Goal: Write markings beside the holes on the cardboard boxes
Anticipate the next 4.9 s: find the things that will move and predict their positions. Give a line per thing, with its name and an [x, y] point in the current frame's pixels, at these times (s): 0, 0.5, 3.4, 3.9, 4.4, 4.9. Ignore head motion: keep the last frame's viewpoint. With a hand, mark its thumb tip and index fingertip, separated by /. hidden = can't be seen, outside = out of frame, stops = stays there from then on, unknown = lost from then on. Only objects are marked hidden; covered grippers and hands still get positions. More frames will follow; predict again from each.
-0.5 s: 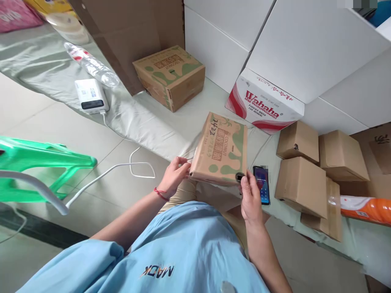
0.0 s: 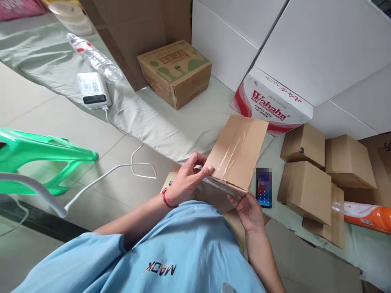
green-printed coconut carton marked 2422: [237, 155] [231, 150] [226, 160] [216, 150] [229, 150] [229, 148]
left hand: [215, 167]/[208, 166] [194, 154]/[205, 153] [199, 169]/[204, 156] [200, 163]/[196, 145] [234, 177]/[238, 170] [241, 182]/[243, 174]
right hand: [246, 189]/[243, 186] [256, 194]/[257, 175] [251, 191]/[253, 168] [244, 172]/[235, 165] [246, 184]/[246, 185] [267, 194]/[271, 203]

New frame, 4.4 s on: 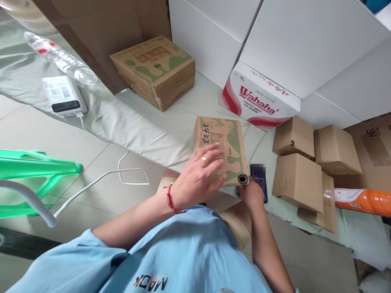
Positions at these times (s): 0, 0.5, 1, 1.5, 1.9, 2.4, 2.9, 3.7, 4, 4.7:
black and grey marker pen: hidden [269, 200] [276, 195] [288, 199] [309, 214] [273, 206] [264, 200] [264, 200] [264, 201] [271, 204]
left hand: [226, 178]/[230, 170] [234, 182]/[237, 173] [234, 187]/[243, 173] stops
right hand: [241, 182]/[242, 182] [262, 191]/[267, 199] [273, 189]/[269, 196] [282, 198]/[286, 186] [295, 204]/[296, 206] [255, 186]/[255, 187] [248, 179]/[248, 182] [244, 181]/[244, 183] [243, 182]/[243, 185] [248, 187]/[249, 189]

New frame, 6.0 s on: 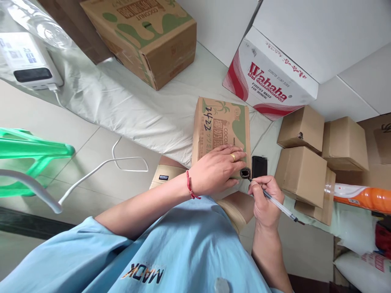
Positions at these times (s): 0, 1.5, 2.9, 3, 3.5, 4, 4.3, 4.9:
black smartphone: [260, 168] [260, 168] [258, 179] [258, 182] [254, 195] [253, 193] [262, 186] [259, 176]
left hand: [237, 181]/[244, 168] [237, 181]/[244, 168] [235, 180]/[243, 167] [235, 180]/[243, 167] [238, 179]/[244, 166] [239, 179]/[245, 166] [232, 165]/[238, 166] [181, 166]/[182, 166]
right hand: [252, 181]/[253, 183] [260, 182]/[260, 178] [249, 182]/[263, 181] [251, 185]/[264, 184] [239, 201]/[265, 191] [238, 198]/[264, 189] [250, 189]/[270, 185] [253, 176]/[265, 175]

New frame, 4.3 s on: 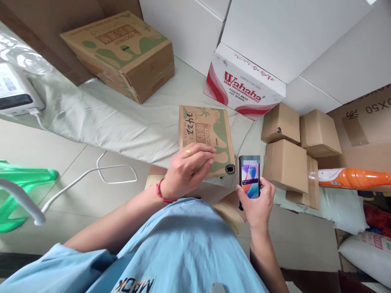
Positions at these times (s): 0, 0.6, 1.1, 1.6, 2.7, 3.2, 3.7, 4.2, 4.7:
green-printed coconut carton marked 2422: [206, 140] [206, 142] [207, 144] [101, 138] hidden [76, 93] stops
left hand: [213, 161]/[219, 162] [169, 171]/[172, 172] [187, 167]/[181, 161] [28, 169]/[29, 171] unknown
right hand: [239, 184]/[257, 178] [243, 173]/[255, 171] [250, 179]/[254, 177] [244, 177]/[245, 175] [252, 179]/[253, 176] [298, 194]/[299, 196] [267, 187]/[266, 180] [269, 186]/[269, 182] [270, 182]/[271, 184]

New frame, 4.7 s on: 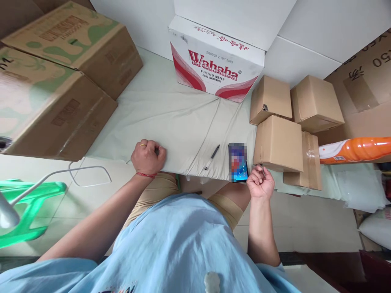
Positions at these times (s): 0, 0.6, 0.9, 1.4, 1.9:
plain brown cardboard box with a corner hole: [279, 143] [278, 149] [302, 161] [188, 141] [174, 158]
left hand: [159, 148]/[158, 150] [160, 149]/[159, 150] [163, 149]/[159, 151] [137, 168]/[153, 155] [133, 177]/[146, 154]
right hand: [261, 167]/[263, 170] [272, 180]/[274, 190] [263, 184]/[267, 196] [191, 194]/[201, 201] [180, 201]/[195, 206]

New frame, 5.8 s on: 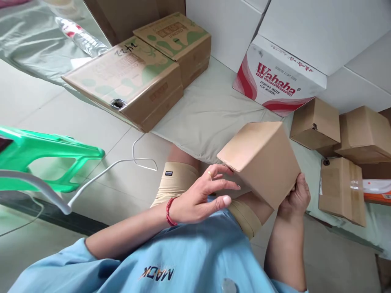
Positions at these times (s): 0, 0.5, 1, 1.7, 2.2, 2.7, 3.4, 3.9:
black and grey marker pen: hidden hidden [258, 160] [256, 156] [294, 173] [256, 174] [306, 188] [384, 172]
plain brown cardboard box with a corner hole: [261, 163] [227, 140] [226, 143] [230, 144] [233, 145] [229, 148] [263, 170] [257, 144]
left hand: [230, 203]/[239, 193] [191, 158]/[196, 144] [224, 183]/[220, 150] [226, 179]/[223, 157] [225, 173]/[222, 144] unknown
right hand: [303, 173]/[295, 185] [237, 183]/[237, 192] [252, 184]/[246, 177] [254, 163]/[248, 163] [283, 168]/[285, 170] [242, 179]/[247, 174] [285, 178]/[293, 179] outside/[343, 162]

